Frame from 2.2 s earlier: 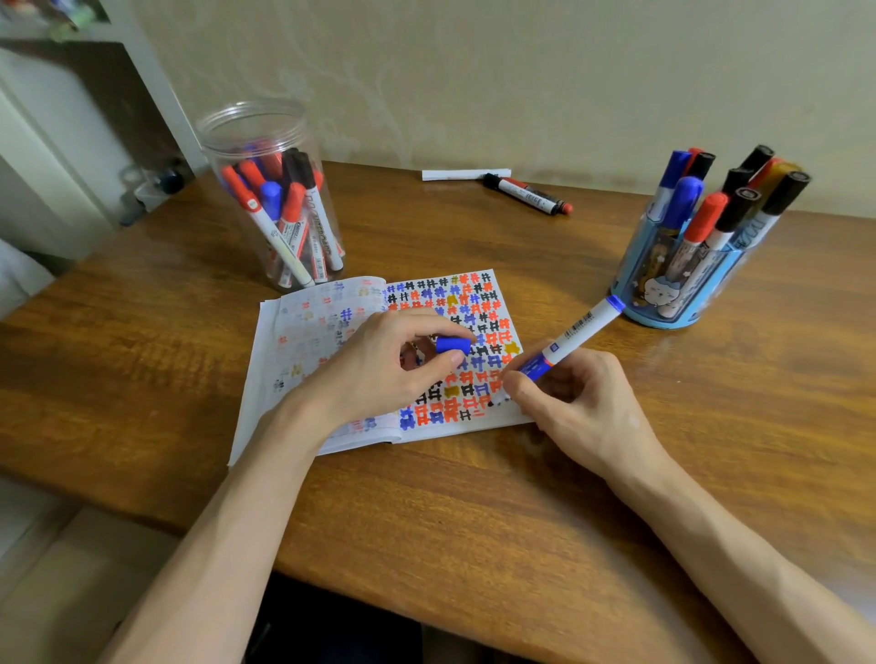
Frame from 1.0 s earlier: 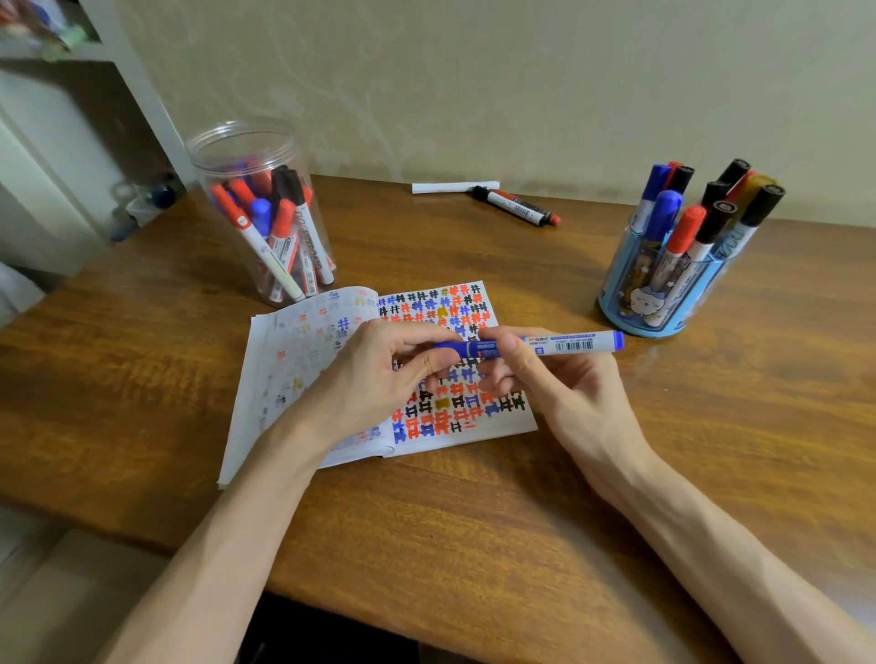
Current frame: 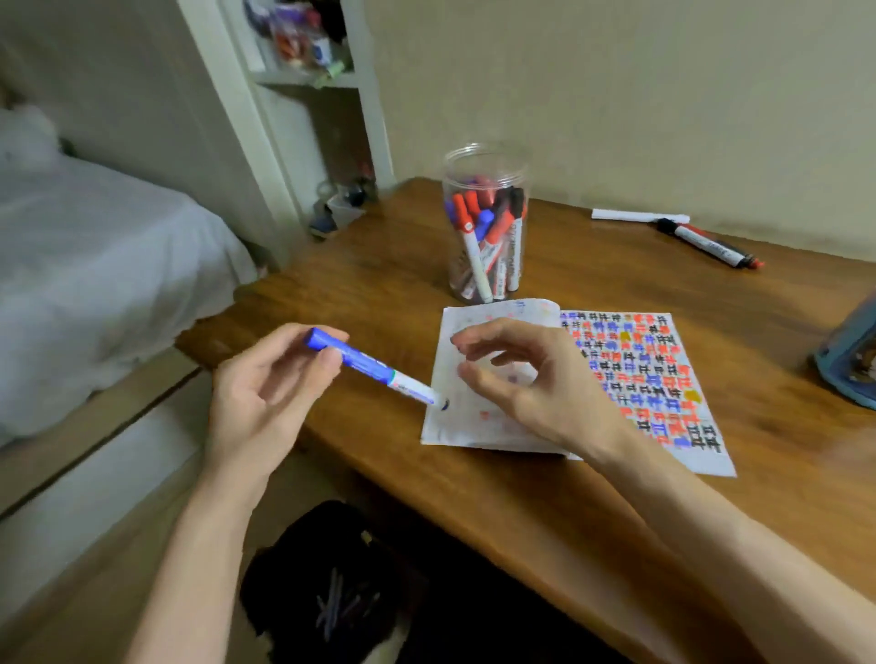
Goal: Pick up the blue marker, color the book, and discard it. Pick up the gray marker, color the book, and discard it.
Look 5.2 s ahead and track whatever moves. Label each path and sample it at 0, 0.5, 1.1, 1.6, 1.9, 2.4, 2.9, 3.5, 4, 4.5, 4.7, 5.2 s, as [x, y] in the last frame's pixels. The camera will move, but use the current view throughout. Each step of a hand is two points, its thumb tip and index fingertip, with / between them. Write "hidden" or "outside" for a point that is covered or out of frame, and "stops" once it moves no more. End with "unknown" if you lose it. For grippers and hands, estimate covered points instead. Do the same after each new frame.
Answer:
blue marker: [378, 371] [202, 511] hidden hidden hidden hidden hidden hidden hidden hidden hidden hidden
gray marker with black cap: [704, 244] [704, 244] [704, 244] [704, 244] [704, 244] [716, 247] [738, 284] [789, 358] [838, 360] [786, 384] [762, 386] [765, 410]
left hand: [339, 347]/[345, 341] [201, 481]/[202, 462] [359, 393]/[367, 379] [626, 345]/[639, 333] [700, 296]/[717, 277] [694, 253]/[713, 230] [733, 289]/[740, 279] [715, 375]/[725, 361] [682, 363]/[671, 393] [656, 351]/[668, 338] [660, 360]/[672, 342] [659, 368]/[676, 359]
right hand: [467, 365]/[458, 347] [370, 398]/[356, 384] [441, 369]/[427, 364] [670, 367]/[657, 354] [755, 369]/[747, 346] [765, 365]/[770, 333] [765, 349]/[769, 330] [786, 335]/[765, 368] [798, 340]/[776, 378] [722, 382]/[714, 392] [693, 395]/[688, 398] [694, 415]/[698, 423]

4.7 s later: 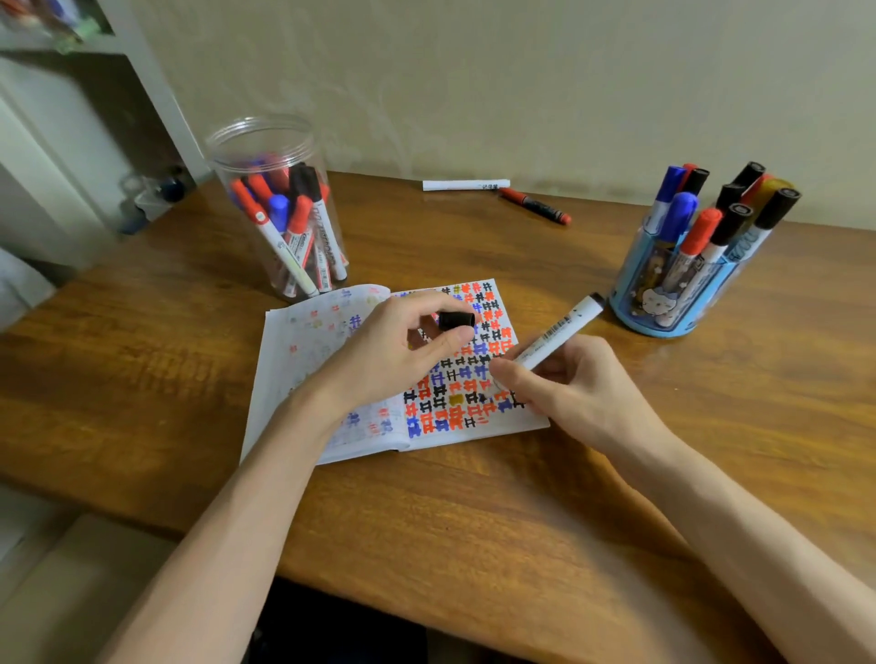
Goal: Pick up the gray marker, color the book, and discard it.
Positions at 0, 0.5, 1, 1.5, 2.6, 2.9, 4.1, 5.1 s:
gray marker with black cap: [550, 341] [559, 362] [549, 369] [549, 369] [556, 363] [572, 347] [518, 301] [514, 307]
left hand: [470, 331]/[481, 310] [472, 339]/[488, 326] [472, 342]/[487, 329] [472, 342]/[488, 327] [469, 341]/[485, 322] [471, 343]/[485, 324] [464, 330]/[473, 314] [461, 322]/[470, 326]
right hand: [497, 361]/[497, 364] [504, 379]/[510, 385] [495, 385]/[501, 392] [496, 388]/[502, 389] [503, 381]/[511, 388] [520, 355]/[522, 363] [509, 287]/[495, 312] [501, 299]/[487, 322]

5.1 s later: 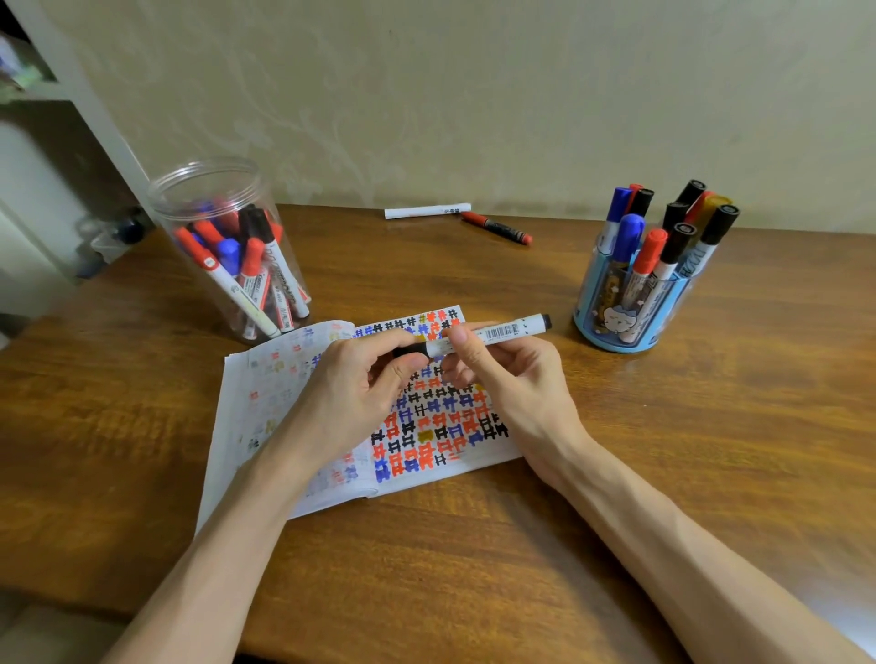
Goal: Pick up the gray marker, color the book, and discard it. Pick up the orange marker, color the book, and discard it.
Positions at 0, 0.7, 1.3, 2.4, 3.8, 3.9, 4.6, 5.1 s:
gray marker with black cap: [474, 338] [183, 444] outside hidden hidden hidden hidden hidden
orange marker with black barrel: [497, 227] [497, 227] [497, 227] [497, 227] [509, 269] [509, 283] [515, 348] [523, 368]
left hand: [422, 356]/[433, 359] [161, 391]/[194, 388] outside [315, 412]/[325, 392] [509, 279]/[510, 264] [514, 295]/[510, 276] [484, 366]/[488, 345] [437, 385]/[431, 358]
right hand: [459, 331]/[448, 355] [388, 384]/[379, 373] [21, 582]/outside [376, 392]/[364, 383] [512, 345]/[515, 314] [510, 336]/[514, 313] [498, 330]/[499, 375] [480, 368]/[488, 385]

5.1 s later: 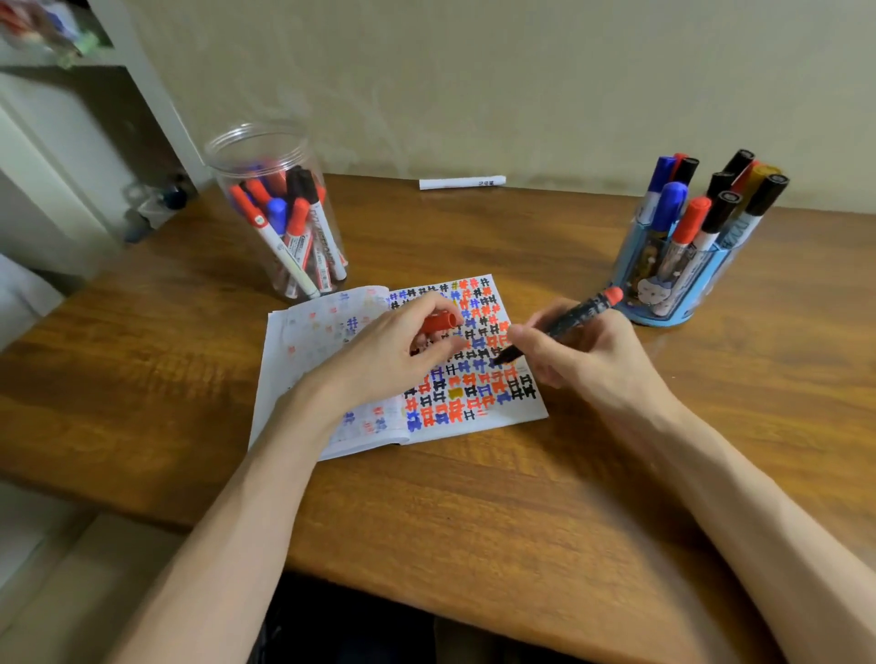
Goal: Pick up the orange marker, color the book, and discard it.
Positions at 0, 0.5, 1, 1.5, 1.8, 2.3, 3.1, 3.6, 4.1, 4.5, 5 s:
orange marker with black barrel: [558, 326] [544, 333] [538, 340] [544, 337] [540, 342] [553, 328] [526, 319] [518, 323] [417, 322] [3, 459] hidden
left hand: [469, 345]/[464, 320] [484, 380]/[477, 330] [479, 357]/[473, 323] [457, 333]/[467, 305] [458, 335]/[455, 307] [472, 341]/[476, 317] [476, 347]/[482, 319] [480, 342]/[488, 316] [402, 321]/[398, 304] [95, 421]/[93, 399] [6, 537]/[12, 514]
right hand: [514, 328]/[521, 346] [507, 348]/[510, 356] [499, 360]/[507, 363] [503, 356]/[516, 359] [501, 360]/[511, 365] [511, 340]/[514, 347] [530, 305]/[512, 308] [513, 333]/[508, 321] [489, 336]/[491, 296] [279, 383]/[267, 358] [156, 431]/[141, 415]

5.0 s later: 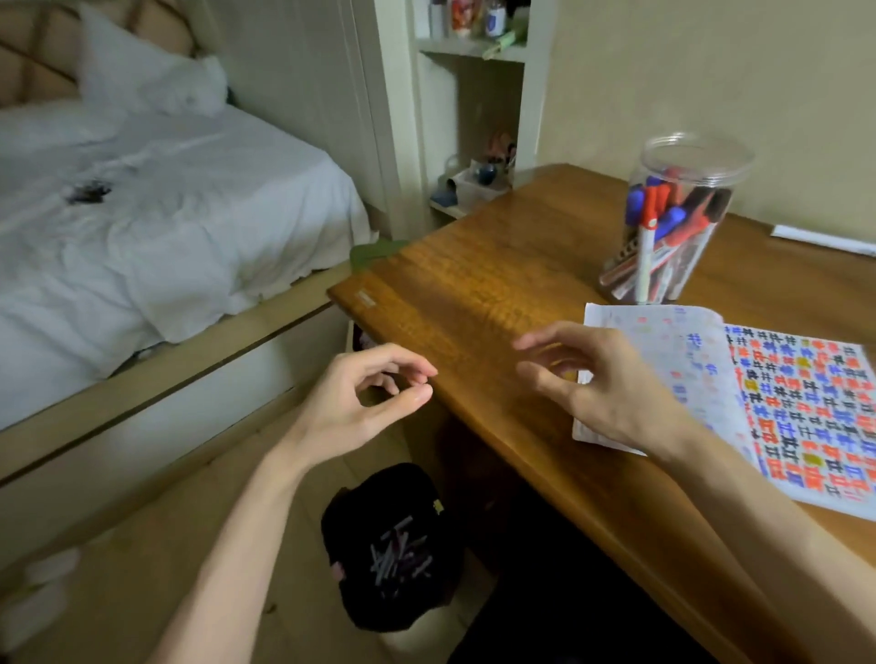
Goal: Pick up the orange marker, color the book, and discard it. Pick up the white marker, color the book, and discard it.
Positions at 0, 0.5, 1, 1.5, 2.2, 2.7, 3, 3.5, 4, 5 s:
white marker: [824, 240] [824, 240] [824, 240] [824, 240] [834, 259] outside outside outside outside outside
left hand: [425, 392]/[434, 380] [667, 376]/[678, 367] [870, 353]/outside [830, 299]/[848, 271] [805, 259]/[803, 249] outside outside outside outside outside
right hand: [522, 367]/[517, 350] [723, 378]/[719, 366] outside outside outside outside outside outside outside outside

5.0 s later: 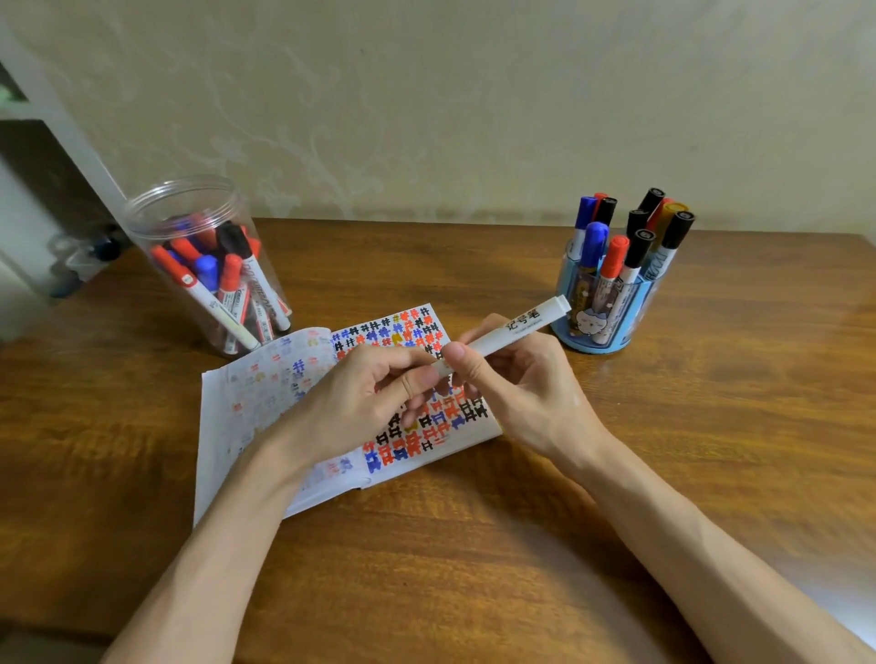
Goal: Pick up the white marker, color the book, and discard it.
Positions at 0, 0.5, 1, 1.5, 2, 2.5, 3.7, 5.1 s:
white marker: [498, 338] [488, 350] [610, 297] [498, 364] [491, 367] [491, 368] [487, 366] [483, 349]
left hand: [439, 370]/[439, 396] [446, 390]/[445, 380] [383, 359]/[383, 381] [410, 374]/[413, 365] [407, 380]/[410, 365] [401, 380]/[408, 366] [401, 378]/[410, 362] [420, 389]/[426, 360]
right hand: [454, 349]/[449, 364] [448, 339]/[440, 366] [564, 280]/[547, 319] [444, 395]/[452, 400] [444, 398]/[457, 405] [444, 401]/[457, 407] [441, 405]/[454, 409] [464, 358]/[458, 354]

